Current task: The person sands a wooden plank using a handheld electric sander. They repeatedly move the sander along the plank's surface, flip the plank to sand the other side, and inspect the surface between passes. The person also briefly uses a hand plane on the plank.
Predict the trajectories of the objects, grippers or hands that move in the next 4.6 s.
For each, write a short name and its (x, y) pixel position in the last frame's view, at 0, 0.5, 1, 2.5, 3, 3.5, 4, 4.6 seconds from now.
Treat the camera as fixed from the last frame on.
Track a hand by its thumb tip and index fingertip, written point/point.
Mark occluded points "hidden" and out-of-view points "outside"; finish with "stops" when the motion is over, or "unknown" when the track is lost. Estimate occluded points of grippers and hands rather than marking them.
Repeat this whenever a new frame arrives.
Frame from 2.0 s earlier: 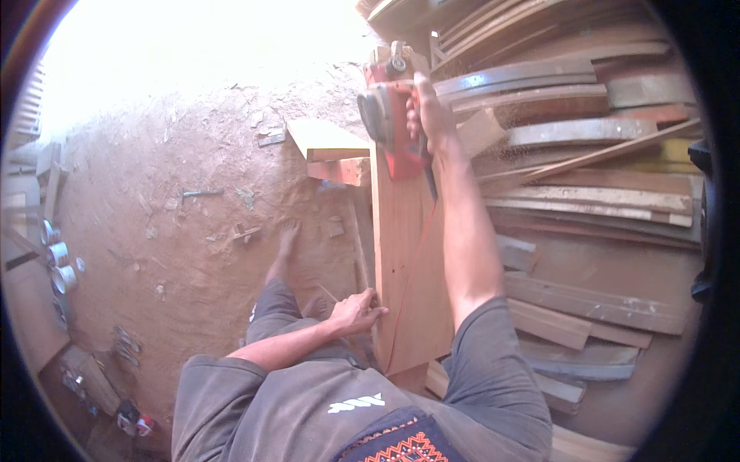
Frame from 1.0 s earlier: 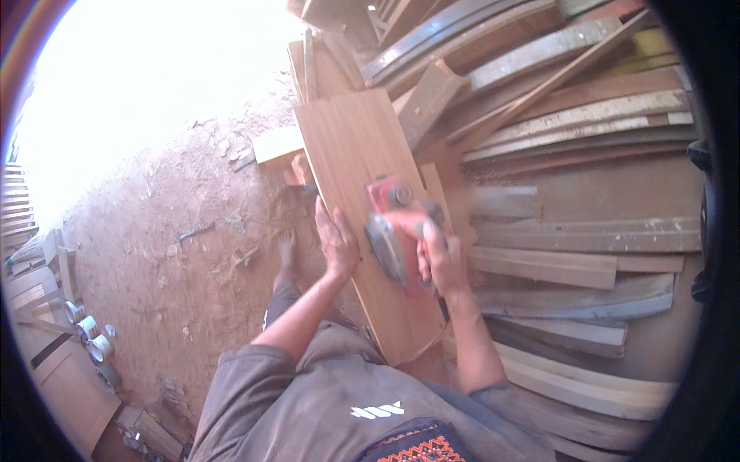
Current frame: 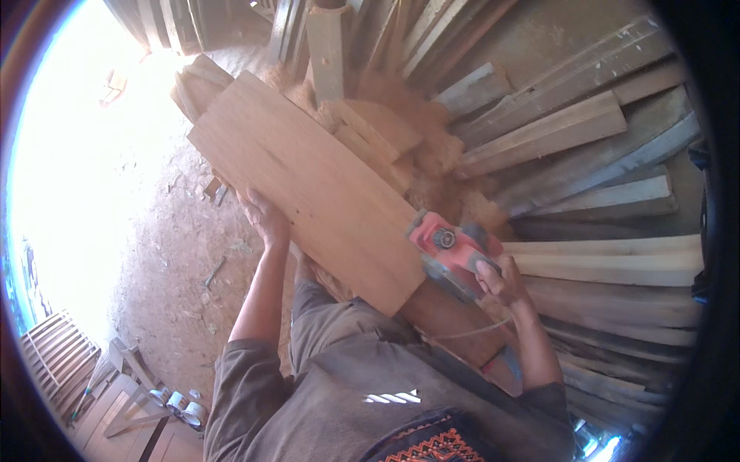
red electric planer: (453, 254) (278, 109) (345, 194) (375, 253) (359, 236) (208, 107) (390, 267) (421, 310)
wide wooden plank: (310, 191) (296, 177) (304, 184) (309, 178) stops
left hand: (251, 190)/(240, 187) (266, 199)/(250, 195) (258, 187)/(244, 184) (246, 211)/(237, 208) (268, 310)/(264, 316) (231, 318)/(228, 323) (280, 331)/(275, 332) (290, 326)/(287, 323)
right hand: (480, 262)/(482, 281) (270, 80)/(277, 99) (366, 191)/(361, 192) (396, 256)/(406, 267) (384, 236)/(395, 261) (200, 74)/(205, 95) (411, 255)/(418, 275) (445, 311)/(448, 325)

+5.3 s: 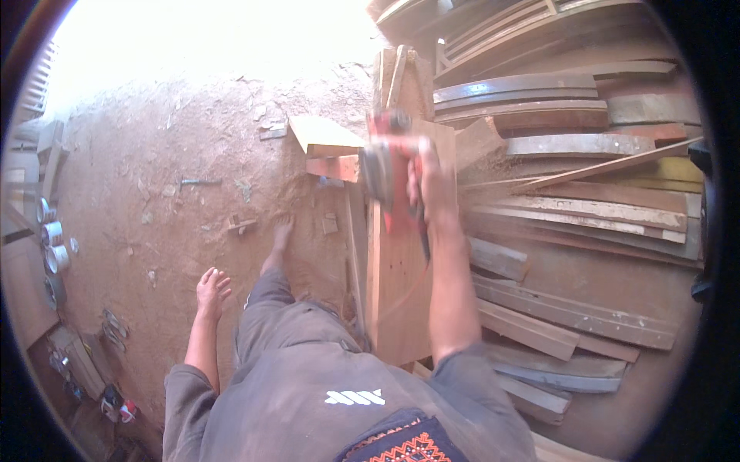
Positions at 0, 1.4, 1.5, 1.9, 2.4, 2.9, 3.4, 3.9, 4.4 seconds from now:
red electric planer: (393, 167) (450, 195) (447, 237) (408, 372) (458, 194) (461, 265) (447, 330) (481, 137) (425, 336)
left hand: (216, 272)/(215, 269) (287, 213)/(283, 200) (330, 203)/(324, 188) (375, 197)/(354, 178) (378, 215)/(359, 194) (372, 204)/(354, 182) (369, 199)/(351, 177) (374, 213)/(357, 190) (374, 192)/(356, 172)
right hand: (425, 143)/(411, 168) (454, 147)/(432, 159) (454, 192)/(430, 201) (424, 386)/(412, 398) (466, 187)/(448, 209) (469, 260)/(454, 273) (462, 342)/(451, 357) (459, 107)/(438, 117) (442, 350)/(429, 356)

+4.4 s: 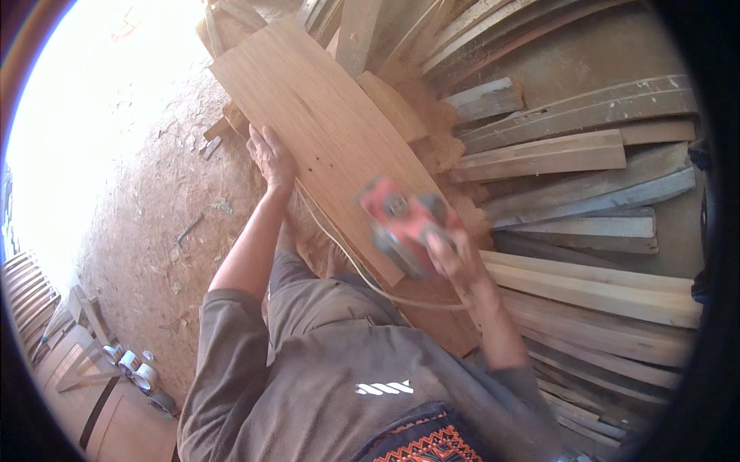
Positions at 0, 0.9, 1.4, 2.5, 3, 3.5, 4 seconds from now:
red electric planer: (407, 228) (183, 47) (373, 218) (457, 336) (455, 340) (454, 346) (451, 354)
wide wooden plank: (326, 139) (328, 136) (328, 136) (339, 157) (332, 154) (340, 156) (361, 92)
left hand: (268, 127)/(251, 124) (221, 240)/(210, 238) (238, 227)/(219, 212) (375, 285)/(371, 249) (349, 261)/(346, 259) (354, 283)/(365, 262) (412, 358)/(413, 240)
right hand: (432, 234)/(430, 249) (232, 20)/(237, 43) (389, 204)/(391, 223) (473, 340)/(468, 348) (403, 274)/(404, 272) (436, 268)/(429, 263) (554, 196)/(526, 166)

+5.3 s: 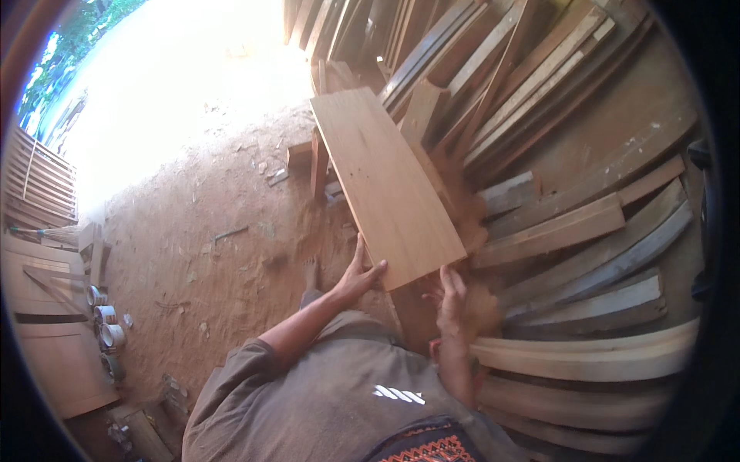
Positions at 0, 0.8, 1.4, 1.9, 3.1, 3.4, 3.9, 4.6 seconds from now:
red electric planer: (439, 351) (444, 354) (348, 173) (380, 278) (368, 200) (392, 284) (329, 153) (355, 193)
wide wooden plank: (384, 185) (382, 180) (382, 180) (382, 180) (382, 180) (382, 180) (377, 160) (366, 156)
left hand: (387, 263)/(362, 237) (357, 283)/(348, 242) (267, 298)/(249, 291) (256, 319)/(246, 321) (254, 240)/(250, 235) (255, 272)/(253, 271) (375, 248)/(378, 238) (309, 251)/(310, 246)
right hand: (446, 270)/(443, 268) (465, 368)/(449, 379) (362, 143)/(366, 170) (419, 295)/(420, 317) (386, 177)/(377, 198) (426, 305)/(424, 327) (365, 152)/(368, 176) (404, 227)/(408, 253)

